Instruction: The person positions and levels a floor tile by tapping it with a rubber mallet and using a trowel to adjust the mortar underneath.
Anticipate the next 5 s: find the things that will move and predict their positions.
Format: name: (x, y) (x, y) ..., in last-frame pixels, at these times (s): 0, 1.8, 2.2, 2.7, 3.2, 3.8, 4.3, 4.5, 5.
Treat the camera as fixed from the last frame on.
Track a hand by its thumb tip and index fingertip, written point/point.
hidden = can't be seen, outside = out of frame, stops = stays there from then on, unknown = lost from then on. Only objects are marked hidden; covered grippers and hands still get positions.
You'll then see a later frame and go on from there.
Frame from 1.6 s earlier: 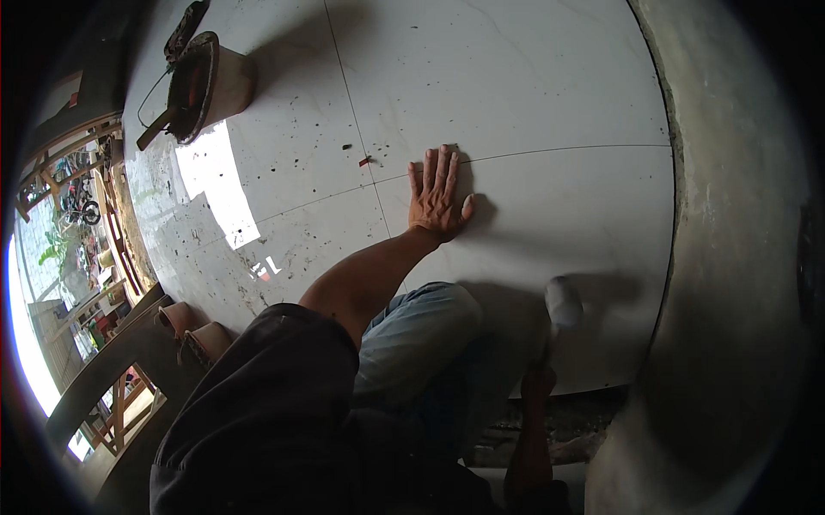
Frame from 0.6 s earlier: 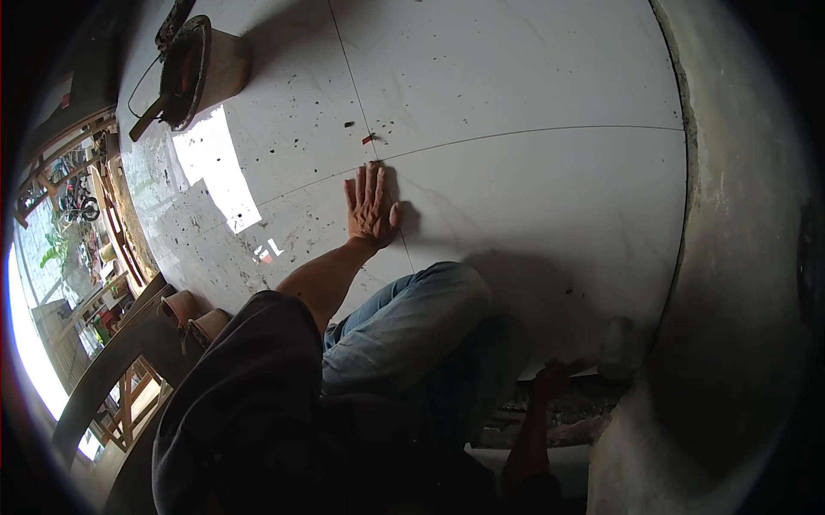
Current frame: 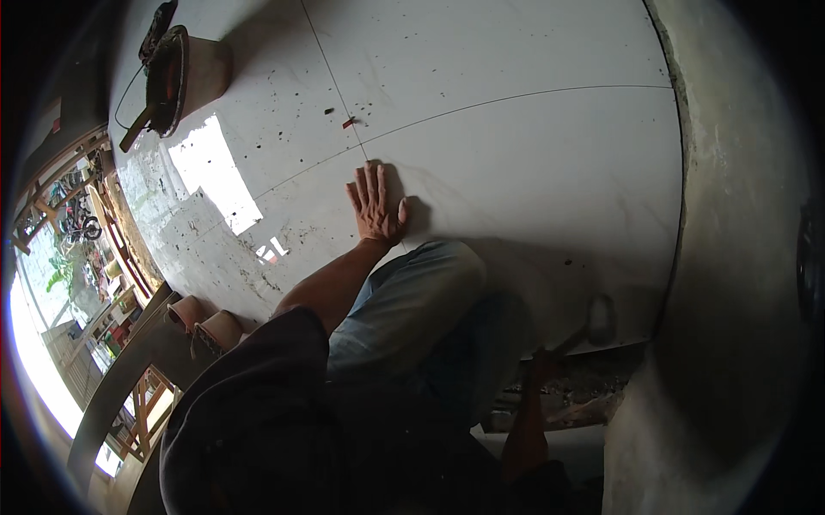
rubber mallet with wooden handle: (588, 327) (576, 340) (566, 354) (567, 297) (570, 296) (588, 302) (592, 334) stops
right hand: (542, 350)/(543, 353) (542, 332)/(536, 335) (532, 336)/(528, 339) (536, 324)/(529, 329) (538, 325)/(535, 328) (544, 329)/(535, 330) (453, 356)/(470, 369) (436, 351)/(446, 361) (443, 352)/(447, 359)

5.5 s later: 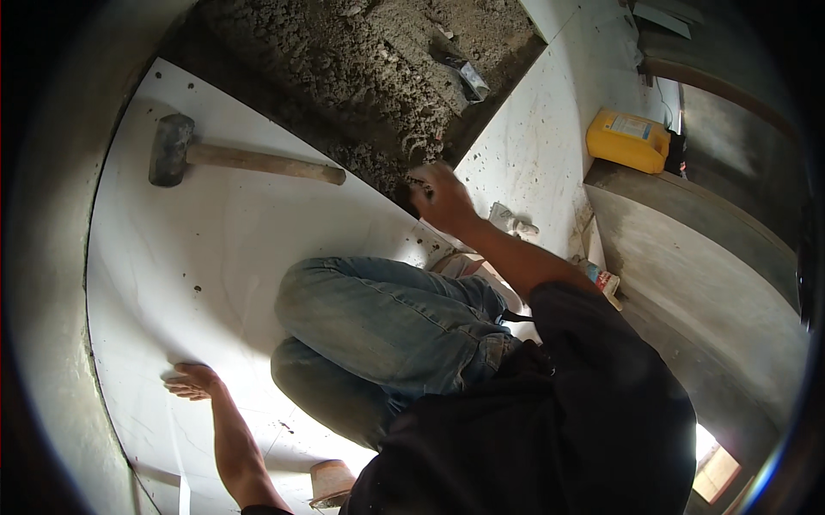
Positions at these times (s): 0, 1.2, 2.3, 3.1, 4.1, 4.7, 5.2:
rubber mallet with wooden handle: (213, 156) (213, 156) (213, 156) (213, 156) (206, 154) (318, 224) (264, 228)
small metal trowel: (512, 221) (206, 62) (318, 144) (416, 212) (469, 142) stops
left hand: (174, 365)/(165, 383) (161, 363)/(173, 390) (161, 362)/(172, 390) (157, 367)/(169, 392) (160, 350)/(153, 376) (154, 354)/(148, 378) (157, 358)/(150, 380)
right hand: (419, 186)/(420, 175) (229, 85)/(242, 87) (342, 167)/(351, 167) (443, 234)/(445, 234) (281, 180)/(286, 151) (366, 214)/(371, 203) (315, 202)/(326, 192)

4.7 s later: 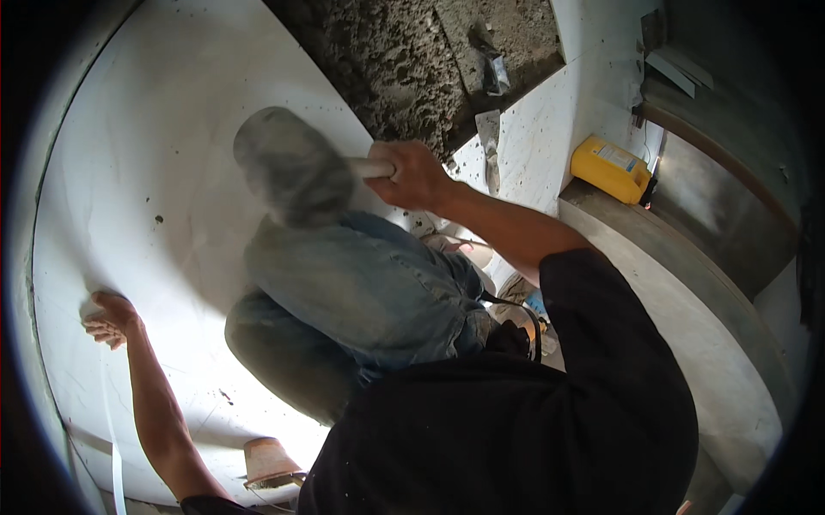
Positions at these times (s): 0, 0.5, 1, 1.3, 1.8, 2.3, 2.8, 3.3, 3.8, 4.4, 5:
rubber mallet with wooden handle: (320, 167) (261, 157) (239, 136) (202, 170) (192, 189) (141, 248) (150, 252) (187, 162) (228, 123) (331, 33) outside
left hand: (96, 295)/(86, 323) (97, 300)/(88, 326) (98, 290)/(88, 316) (99, 294)/(89, 322) (103, 288)/(89, 318) (98, 295)/(86, 320) (96, 295)/(84, 318) (102, 287)/(90, 315) (99, 274)/(85, 305) (100, 258)/(89, 291) (237, 336)/(236, 365)
right hand: (367, 171)/(374, 161) (319, 145)/(332, 138) (315, 137)/(327, 129) (291, 151)/(298, 140) (277, 144)/(284, 132) (266, 157)/(265, 148) (255, 167)/(255, 158) (276, 138)/(286, 127) (288, 131)/(297, 124) (364, 96)/(361, 86) (378, 85)/(371, 71)

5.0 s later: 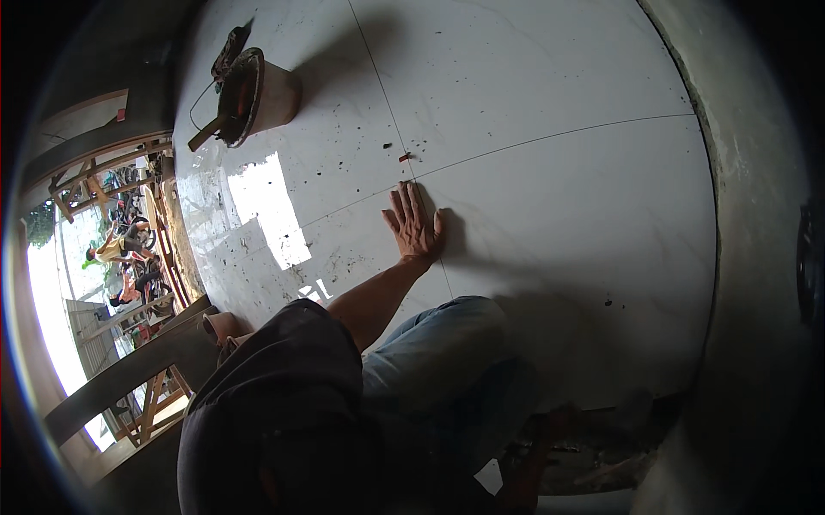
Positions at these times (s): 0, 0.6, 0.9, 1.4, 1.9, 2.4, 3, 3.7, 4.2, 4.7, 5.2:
rubber mallet with wooden handle: (621, 412) (598, 373) (592, 391) (592, 407) (571, 417) (577, 403) (598, 413) (596, 411) (588, 401) (589, 365) (595, 369)
right hand: (552, 404)/(560, 399) (545, 402)/(552, 397) (539, 404)/(546, 398) (541, 402)/(546, 397) (527, 407)/(532, 403) (547, 404)/(544, 402) (559, 388)/(551, 394) (559, 389)/(552, 393) (554, 392)/(550, 395) (559, 387)/(554, 392) (562, 384)/(559, 387)

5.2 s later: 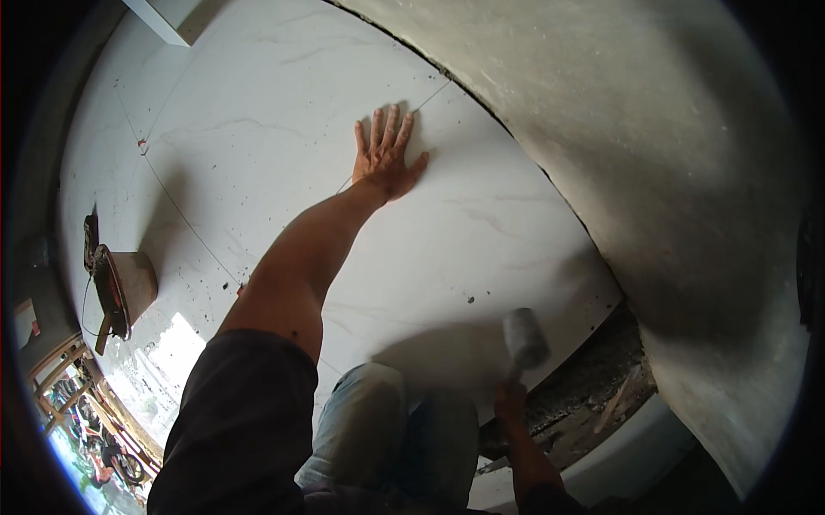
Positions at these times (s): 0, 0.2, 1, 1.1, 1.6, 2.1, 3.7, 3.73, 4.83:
rubber mallet with wooden handle: (522, 350) (509, 341) (542, 379) (505, 340) (504, 336) (513, 342) (499, 348) (492, 347) (509, 367)
right hand: (501, 383)/(501, 386) (500, 382)/(498, 386) (494, 388)/(495, 391) (493, 379)/(494, 384) (483, 367)/(485, 365) (480, 348)/(481, 356) (475, 358)/(477, 350) stops

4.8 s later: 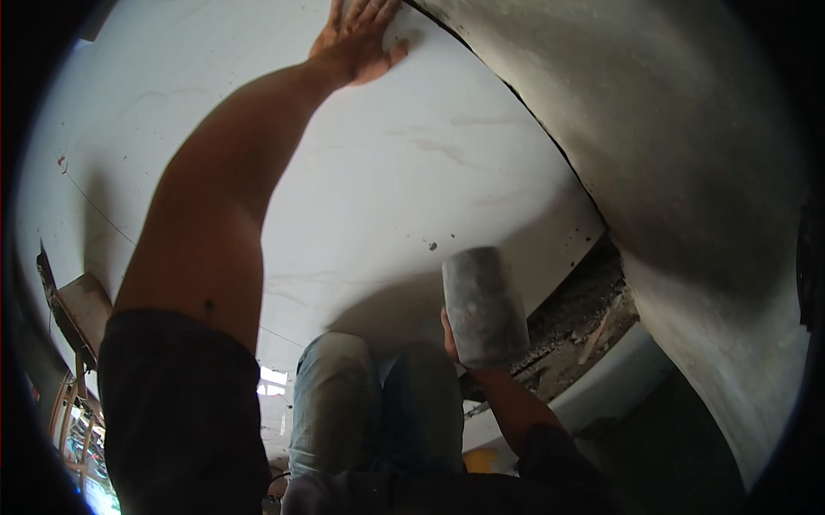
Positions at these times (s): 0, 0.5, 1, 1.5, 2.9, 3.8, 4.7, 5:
rubber mallet with wooden handle: (483, 312) (462, 288) (447, 257) (484, 259) (504, 302) (371, 263) (366, 237) (413, 244)
right hand: (442, 312)/(446, 299) (437, 316)/(441, 306) (443, 313)/(449, 325) (455, 306)/(458, 319) (449, 319)/(457, 319) (417, 304)/(428, 303) (409, 288)/(421, 291) (411, 279)/(424, 283)

